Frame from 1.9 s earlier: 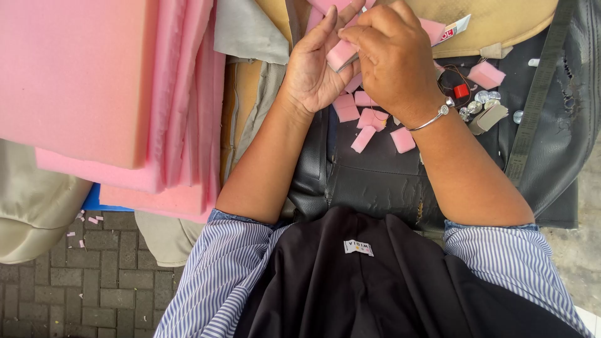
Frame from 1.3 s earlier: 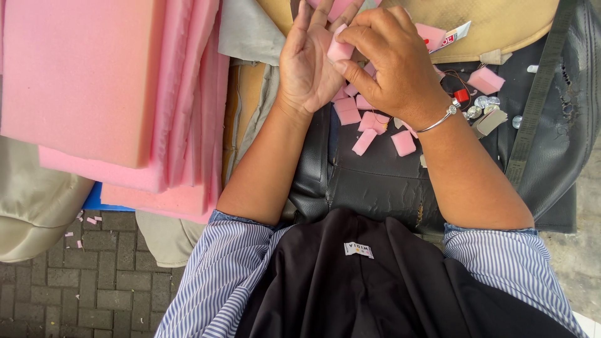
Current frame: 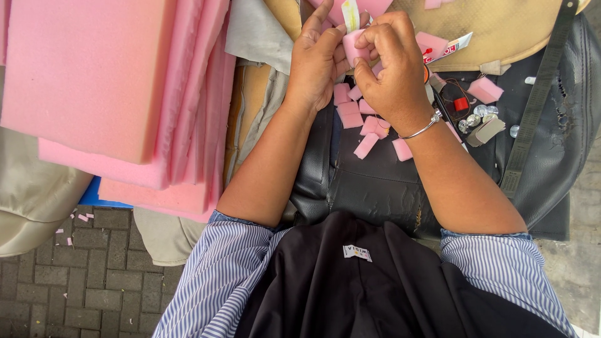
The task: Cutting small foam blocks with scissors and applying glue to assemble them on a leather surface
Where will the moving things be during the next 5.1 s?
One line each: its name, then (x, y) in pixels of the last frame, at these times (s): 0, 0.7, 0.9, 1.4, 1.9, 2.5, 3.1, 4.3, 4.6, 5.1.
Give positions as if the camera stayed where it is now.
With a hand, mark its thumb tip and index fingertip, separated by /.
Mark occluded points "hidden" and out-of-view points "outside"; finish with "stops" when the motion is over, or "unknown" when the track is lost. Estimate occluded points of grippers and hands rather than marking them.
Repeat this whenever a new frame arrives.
small pink foam block: (356, 47) (357, 48) (354, 51) (357, 46) (360, 39) (359, 45) (375, 78) (373, 44) (377, 38) (371, 33)
gray leather strip: (350, 16) (344, 21) (347, 19) (347, 14) (349, 11) (345, 14) (382, 33) (388, 26) (392, 21) (385, 25)
left hand: (343, 27)/outside (337, 29)/outside (340, 31)/outside (356, 37)/outside (356, 35)/outside (345, 25)/outside (375, 70)/(357, 7) (368, 66)/(370, 11) (374, 53)/(377, 24) (372, 40)/(377, 21)
right hand: (365, 59)/(361, 46) (363, 60)/(365, 48) (362, 62)/(358, 50) (385, 37)/(375, 26) (360, 56)/(371, 31) (362, 57)/(358, 38) (406, 12)/(393, 3) (391, 27)/(407, 10) (397, 23)/(414, 4) (397, 21)/(408, 2)

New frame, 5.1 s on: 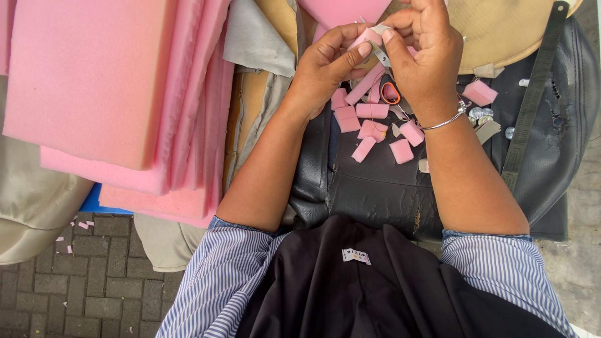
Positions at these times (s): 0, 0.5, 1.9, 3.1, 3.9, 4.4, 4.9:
small pink foam block: (365, 40) (342, 34) (355, 44) hidden hidden hidden hidden
gray leather strip: (378, 32) (353, 38) (360, 48) (356, 41) stops
Castol glue tube: (447, 52) (447, 52) hidden (415, 18) (415, 16) (411, 18) (407, 25)
left hand: (366, 47)/(371, 29) (349, 35)/(352, 34) (358, 41)/(378, 27) (355, 35)/(366, 18) (355, 34)/(370, 25) (353, 34)/(369, 23) (352, 32)/(367, 21)
right hand: (389, 28)/(400, 10) (460, 35)/(454, 23) unknown

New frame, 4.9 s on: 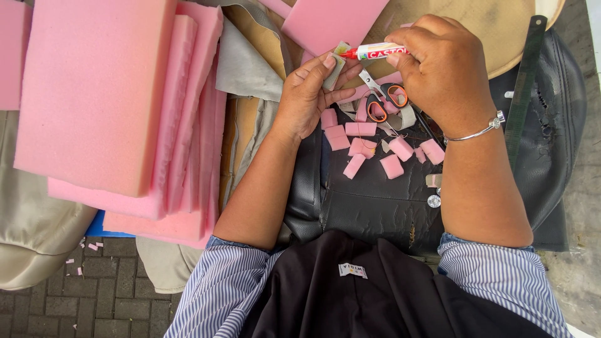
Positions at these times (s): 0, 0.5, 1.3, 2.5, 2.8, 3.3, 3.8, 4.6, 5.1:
small pink foam block: hidden hidden (345, 66) (341, 68) (343, 72) (345, 54) (339, 52) (345, 56) (336, 57)
gray leather strip: (335, 68) (337, 63) (347, 62) (336, 63) (344, 62) (344, 52) (336, 64) (341, 48) (339, 60)
Castol glue tube: (378, 52) (437, 14) (424, 51) stops
left hand: (331, 59)/(346, 47) (331, 58)/(342, 45) (338, 62)/(346, 49) (335, 60)/(336, 45) (335, 63)/(336, 58) (339, 67)/(330, 58) (345, 71)/(337, 49) (335, 63)/(339, 43) (335, 67)/(329, 42)
right hand: (392, 54)/(389, 41) (434, 2)/outside (441, 32)/(457, 21) (360, 65)/(343, 43) (352, 69)/(347, 27) (355, 56)/(357, 22) (352, 60)/(358, 9) (358, 55)/(367, 13) unknown

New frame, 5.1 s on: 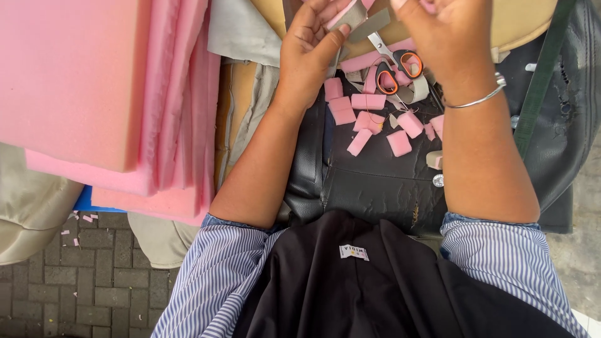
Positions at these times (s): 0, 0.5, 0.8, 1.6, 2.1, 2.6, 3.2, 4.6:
small pink foam block: (347, 16) (336, 9) (338, 9) (357, 21) (347, 25) hidden hidden (346, 22)
gray leather strip: (350, 20) (330, 7) (329, 5) (352, 20) hidden hidden hidden hidden
gray leather strip: (370, 25) (370, 25) (381, 15) (372, 24) (360, 6) outside outside (339, 13)
scissors with black and orange handles: (390, 59) (390, 59) (390, 59) (390, 59) (390, 59) (381, 55) outside (392, 56)
left hand: (345, 28)/outside (329, 18)/outside (325, 11)/outside (345, 15)/(355, 3) (345, 21)/outside (323, 6)/outside (323, 6)/outside (318, 3)/outside

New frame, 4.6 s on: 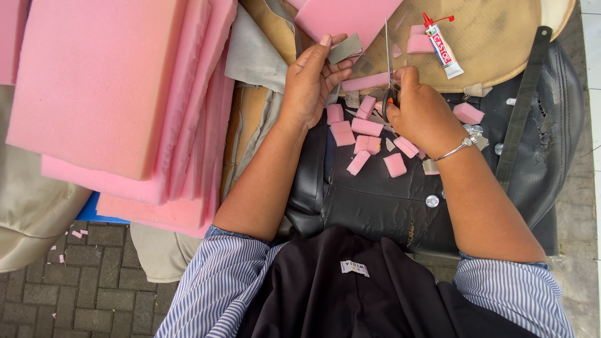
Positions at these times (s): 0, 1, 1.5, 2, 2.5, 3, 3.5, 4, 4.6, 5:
gray leather strip: (345, 49) (345, 49) (360, 68) (374, 86) stops
Castol glue tube: (442, 48) (422, 31) (403, 38) (392, 61) (397, 53) (392, 61) (395, 54) (436, 34) (398, 57) (396, 66)
scissors with black and orange handles: (390, 86) (374, 106) stops
left hand: (326, 40)/(344, 36) (346, 60)/(348, 38) (352, 62)/(355, 41) (342, 53)/(346, 34) (342, 53)/(348, 36) (341, 56)/(348, 39) (342, 57)/(350, 40) (347, 63)/(331, 19) (346, 72)/(335, 16) (348, 72)/(336, 16)
right hand: (391, 106)/(399, 81) (420, 44)/(426, 28) (390, 55)/(403, 40) (393, 64)/(395, 51) (399, 59)/(401, 47) (394, 65)/(396, 53) (400, 59)/(403, 47) (433, 39)/(437, 30) (399, 62)/(402, 51) (397, 66)/(400, 55)

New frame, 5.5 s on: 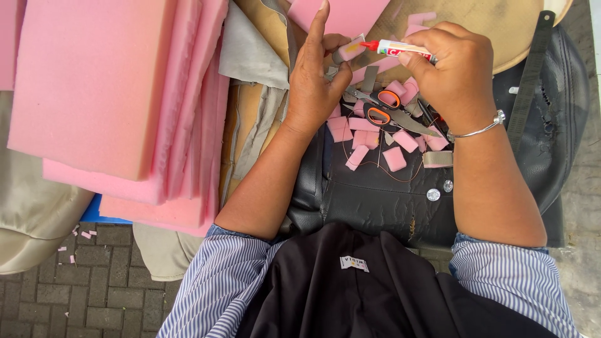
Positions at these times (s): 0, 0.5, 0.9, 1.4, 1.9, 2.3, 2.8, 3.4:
small pink foam block: (350, 49) (353, 49) (352, 48) (346, 41) (350, 45) (360, 51) (361, 51) (365, 59)
gray leather strip: (337, 56) (340, 57) (339, 57) (334, 52) (343, 39) (355, 47) (357, 47) (362, 53)
gray leather strip: (369, 80) (369, 80) (369, 80) (369, 80) (372, 64) (365, 65) stops
Castol glue tube: (400, 50) (436, 21) (457, 13) (443, 39) (440, 35) (437, 31) stops
left hand: (342, 65)/(322, 8) (347, 66)/(321, 11) (346, 65)/(320, 11) (343, 59)/(314, 13) (339, 51)/(337, 38) (350, 57)/(354, 48) (352, 59)/(355, 49) (355, 63)/(354, 49)
right hand: (400, 53)/(404, 41) (447, 25)/(445, 5) (460, 27)/(463, 7) (424, 41)/(427, 28) (382, 57)/(390, 56) (378, 54)/(382, 55) (378, 52)/(382, 53) (376, 67)/(387, 20)

